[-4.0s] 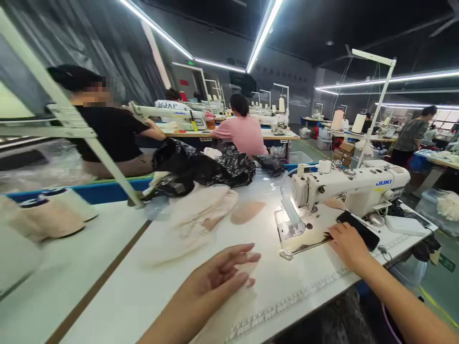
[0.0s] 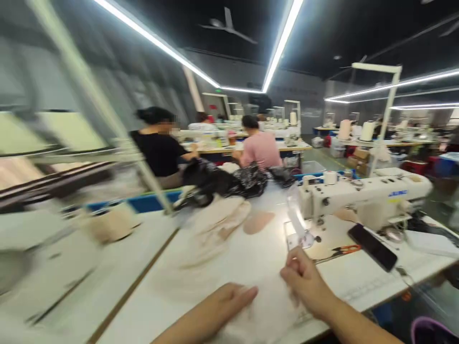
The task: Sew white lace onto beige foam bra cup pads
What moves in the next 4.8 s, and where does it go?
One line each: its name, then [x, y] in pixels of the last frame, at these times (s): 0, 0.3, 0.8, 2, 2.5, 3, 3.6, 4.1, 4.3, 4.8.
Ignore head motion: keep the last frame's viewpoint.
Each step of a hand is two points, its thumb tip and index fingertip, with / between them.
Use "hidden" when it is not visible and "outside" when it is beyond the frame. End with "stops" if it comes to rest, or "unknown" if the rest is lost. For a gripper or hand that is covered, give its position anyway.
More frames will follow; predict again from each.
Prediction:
white lace piece: [271, 311] [268, 311] [271, 311] [287, 264] [292, 265] stops
beige foam bra cup pad: hidden hidden [249, 215] [274, 252] [270, 250] [269, 251] [269, 250] [275, 237] [275, 235] [275, 233]
right hand: [273, 270]/[283, 271] [280, 263]/[287, 264] [286, 256]/[289, 259] [297, 260]/[287, 259] [303, 258]/[296, 264] [306, 258]/[298, 267] [306, 256]/[301, 266] [309, 252]/[305, 260] stops

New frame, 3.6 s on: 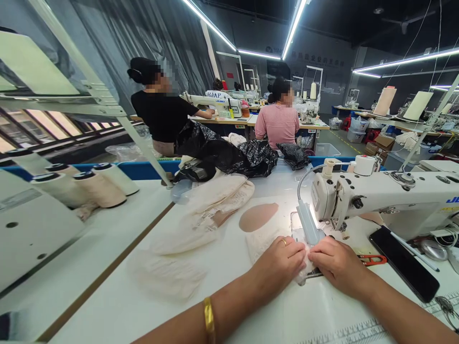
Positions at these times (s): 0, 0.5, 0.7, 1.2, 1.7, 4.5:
beige foam bra cup pad: [276, 240] [284, 225] [285, 223] [285, 220] [284, 227] [319, 276]
left hand: [305, 257]/[304, 262] [311, 248]/[306, 252] [314, 245]/[311, 249] [306, 238]/[302, 248] [290, 243]/[301, 240] unknown
right hand: [320, 256]/[312, 266] [323, 250]/[317, 259] [323, 250]/[317, 259] [323, 250]/[317, 258] [312, 252]/[310, 247] [326, 294]/[331, 260]

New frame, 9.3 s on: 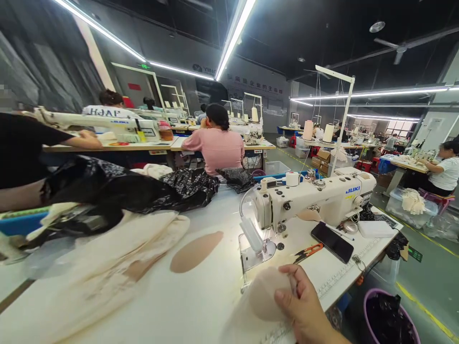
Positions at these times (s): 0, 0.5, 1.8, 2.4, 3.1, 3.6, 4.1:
beige foam bra cup pad: [267, 293] [273, 301] [276, 300] [275, 304] outside [279, 339] [279, 326]
right hand: [278, 296]/[281, 274] [283, 295]/[286, 273] [287, 292]/[288, 273] [284, 300]/[285, 276] [289, 334]/[296, 289] [288, 332]/[296, 288] [287, 322]/[297, 281]

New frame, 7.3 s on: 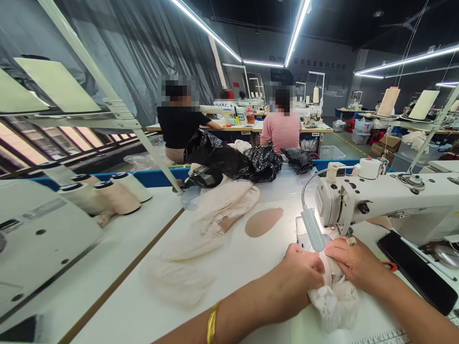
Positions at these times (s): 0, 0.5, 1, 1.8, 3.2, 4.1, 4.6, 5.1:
white lace piece: [334, 302] [329, 288] [325, 282] [321, 268] [317, 266] [317, 256] [321, 256] [321, 256]
beige foam bra cup pad: [327, 268] [323, 261] [324, 257] [322, 249] [328, 257] [324, 251] [327, 254] [327, 254]
left hand: [308, 290]/[307, 301] [303, 274]/[300, 283] [298, 270]/[306, 279] [302, 261]/[303, 268] [295, 265]/[305, 275] [297, 252]/[309, 261] [297, 253]/[309, 262] unknown
right hand: [337, 255]/[327, 263] [339, 255]/[327, 263] [341, 257]/[341, 272] [341, 243]/[333, 245] [340, 254]/[332, 267] [336, 249]/[328, 252] [340, 241]/[336, 242] [340, 242]/[337, 245]

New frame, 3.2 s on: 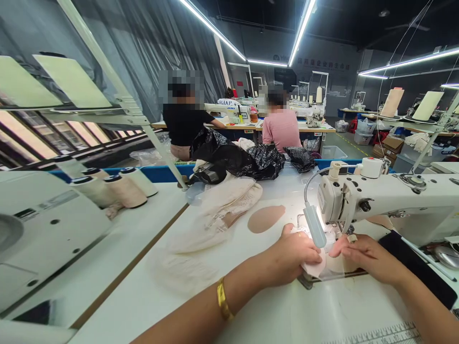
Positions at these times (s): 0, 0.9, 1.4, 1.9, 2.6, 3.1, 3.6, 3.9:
white lace piece: [317, 263] [318, 254] [321, 254] [322, 254] [325, 256] [321, 254] [317, 260] [319, 249]
beige foam bra cup pad: [328, 254] [324, 249] [327, 251] [327, 251] [330, 254] [314, 240] [311, 229] [311, 226]
left hand: [295, 262]/[305, 271] [298, 249]/[309, 258] [298, 250]/[309, 259] unknown
right hand: [340, 252]/[332, 264] [336, 247]/[328, 250] [341, 239]/[336, 240] [341, 240]/[337, 243] [340, 244]/[335, 244] [335, 259]/[328, 267] [335, 248]/[329, 252] [338, 252]/[329, 251]

